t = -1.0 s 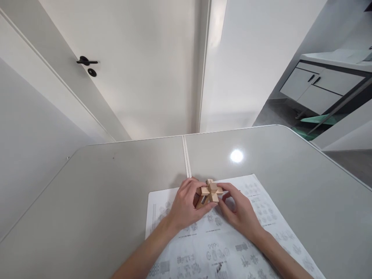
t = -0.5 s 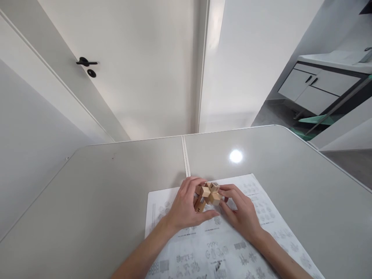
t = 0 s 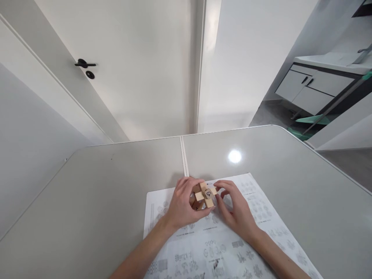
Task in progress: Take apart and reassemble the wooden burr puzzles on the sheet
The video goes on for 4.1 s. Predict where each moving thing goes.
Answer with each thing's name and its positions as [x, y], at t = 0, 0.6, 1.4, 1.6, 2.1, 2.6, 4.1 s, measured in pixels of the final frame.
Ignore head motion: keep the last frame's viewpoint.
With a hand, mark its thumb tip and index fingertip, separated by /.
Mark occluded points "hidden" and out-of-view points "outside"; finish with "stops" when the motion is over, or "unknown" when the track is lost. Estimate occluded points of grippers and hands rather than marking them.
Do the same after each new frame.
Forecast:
left hand: [212, 206]/[206, 184] [209, 198]/[209, 184] [215, 207]/[208, 184] [215, 207]/[208, 185] [209, 202]/[215, 190] [218, 216]/[214, 186] [213, 209]/[206, 182]
right hand: [219, 195]/[215, 187] [215, 199]/[213, 197] [218, 195]/[210, 194] [217, 196]/[213, 197] [218, 194]/[226, 209] [221, 193]/[228, 212] [215, 199]/[209, 196]

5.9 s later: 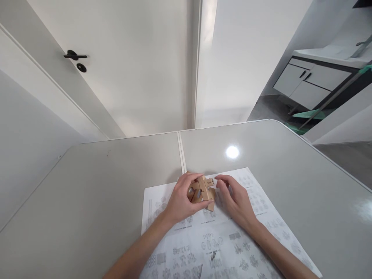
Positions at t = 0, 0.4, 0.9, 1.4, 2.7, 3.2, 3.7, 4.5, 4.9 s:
light wooden burr piece with a C-shaped notch: [203, 191] [206, 193] [202, 190] [219, 208] [208, 195] [194, 195] [174, 195] stops
light notched wooden burr piece: [211, 201] [211, 201] [211, 201] [211, 201] [214, 195] [200, 195] [180, 193] stops
light notched wooden burr piece: [209, 183] [213, 187] [218, 187] [228, 191] [220, 195] [206, 195] [185, 191] stops
flat brown puzzle piece with a C-shaped cutout: hidden hidden hidden [181, 187] hidden [170, 185] [151, 185] stops
flat brown puzzle piece with a side notch: hidden hidden hidden [188, 180] hidden [178, 189] [157, 189] stops
flat brown puzzle piece with a closed slot: hidden hidden hidden hidden hidden [187, 192] [165, 193] stops
left hand: [211, 202]/[204, 177] [215, 209]/[208, 180] [213, 204]/[203, 176] [225, 226]/[223, 195] [221, 210]/[210, 178] [238, 248]/[229, 247] [239, 259]/[228, 260] [234, 236]/[224, 243] [234, 236]/[224, 243]
right hand: [219, 183]/[215, 183] [215, 190]/[213, 188] [224, 181]/[224, 187] [232, 178]/[228, 187] [218, 181]/[218, 185] [209, 193]/[205, 188] [210, 193]/[204, 197] stops

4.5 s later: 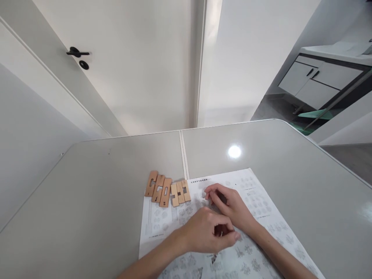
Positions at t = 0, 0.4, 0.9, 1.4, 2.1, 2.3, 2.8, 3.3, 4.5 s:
left hand: [236, 238]/[225, 245] [235, 238]/[225, 244] [235, 238]/[226, 246] [236, 238]/[226, 246] [236, 239]/[226, 246] [236, 239]/[226, 245] [235, 238]/[226, 246] [235, 239]/[226, 246] [161, 189]/[151, 189]

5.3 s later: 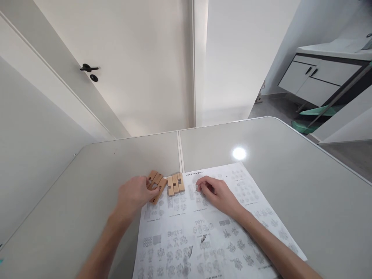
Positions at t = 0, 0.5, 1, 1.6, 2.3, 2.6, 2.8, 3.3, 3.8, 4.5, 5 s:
flat brown puzzle piece with a C-shaped cutout: [151, 177] [148, 200] [186, 213] [210, 184] [189, 181] [197, 177] [200, 174] [197, 175] stops
flat brown puzzle piece with a side notch: [156, 182] [152, 208] [190, 225] [214, 192] [192, 190] [201, 186] [203, 185] [201, 184] [201, 183] [200, 178] [199, 176]
flat brown puzzle piece with a closed slot: [159, 191] [156, 218] [194, 239] [217, 203] [196, 199] [205, 195] [204, 196] [205, 193] [215, 184] [218, 167] [212, 172]
left hand: [157, 189]/[149, 192] [150, 217]/[143, 215] [185, 237]/[183, 224] [213, 201]/[207, 200] [193, 196]/[188, 191] [204, 191]/[197, 186] [201, 182]/[197, 178] [189, 180]/[189, 180] [200, 188]/[195, 187] [191, 177]/[192, 189] [190, 176]/[194, 187]
right hand: [203, 186]/[198, 190] [203, 187]/[198, 190] [204, 183]/[199, 187] [215, 171]/[212, 173] [211, 177]/[207, 175] [210, 177]/[207, 175] [209, 177]/[208, 174] [199, 200]/[202, 171] [208, 190]/[213, 168] [219, 171]/[219, 161] [216, 181]/[211, 162]

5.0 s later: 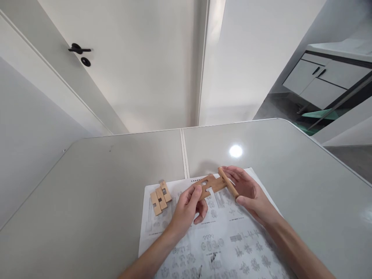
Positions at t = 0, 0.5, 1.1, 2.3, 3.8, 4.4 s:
flat brown puzzle piece with a side notch: [212, 187] [212, 190] [212, 191] [212, 191] [219, 195] [219, 197]
flat brown puzzle piece with a closed slot: [228, 183] [225, 187] [226, 190] [225, 187] [222, 197] [220, 198]
left hand: [202, 186]/[204, 198] [203, 186]/[211, 188] [204, 188]/[208, 198] [205, 189]/[203, 202] [211, 193]/[213, 204] [211, 195]/[215, 207]
right hand: [237, 197]/[226, 170] [233, 205]/[225, 172] [233, 208]/[226, 173] [231, 207]/[227, 173] [221, 221]/[215, 179] [222, 224]/[214, 181]

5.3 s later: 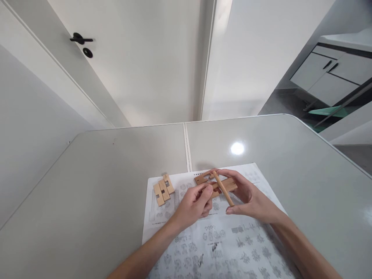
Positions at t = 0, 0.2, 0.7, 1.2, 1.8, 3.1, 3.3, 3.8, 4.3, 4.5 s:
flat brown puzzle piece with a C-shaped cutout: [204, 177] [204, 177] hidden hidden [221, 177] [225, 177] [225, 181] stops
flat brown puzzle piece with a side notch: [221, 188] [221, 188] [208, 175] [206, 172] [202, 174] [204, 177] [208, 180] [210, 182] stops
flat brown puzzle piece with a closed slot: [223, 188] [223, 189] [209, 175] [207, 174] [202, 172] [204, 174] [206, 176] stops
left hand: [213, 186]/[215, 199] [213, 186]/[216, 198] [202, 177]/[207, 187] [200, 175]/[203, 187] [201, 176]/[205, 184] [202, 176]/[206, 187] [206, 178]/[210, 190] [209, 180]/[213, 194] [211, 182]/[211, 199] [211, 183]/[210, 200]
right hand: [225, 212]/[217, 173] [226, 212]/[218, 173] [226, 182]/[220, 170] [217, 186]/[211, 176] [222, 178]/[223, 181] [230, 182]/[217, 168] [229, 187]/[215, 171] [227, 185]/[214, 172] [226, 182]/[219, 177] [225, 183]/[220, 180]

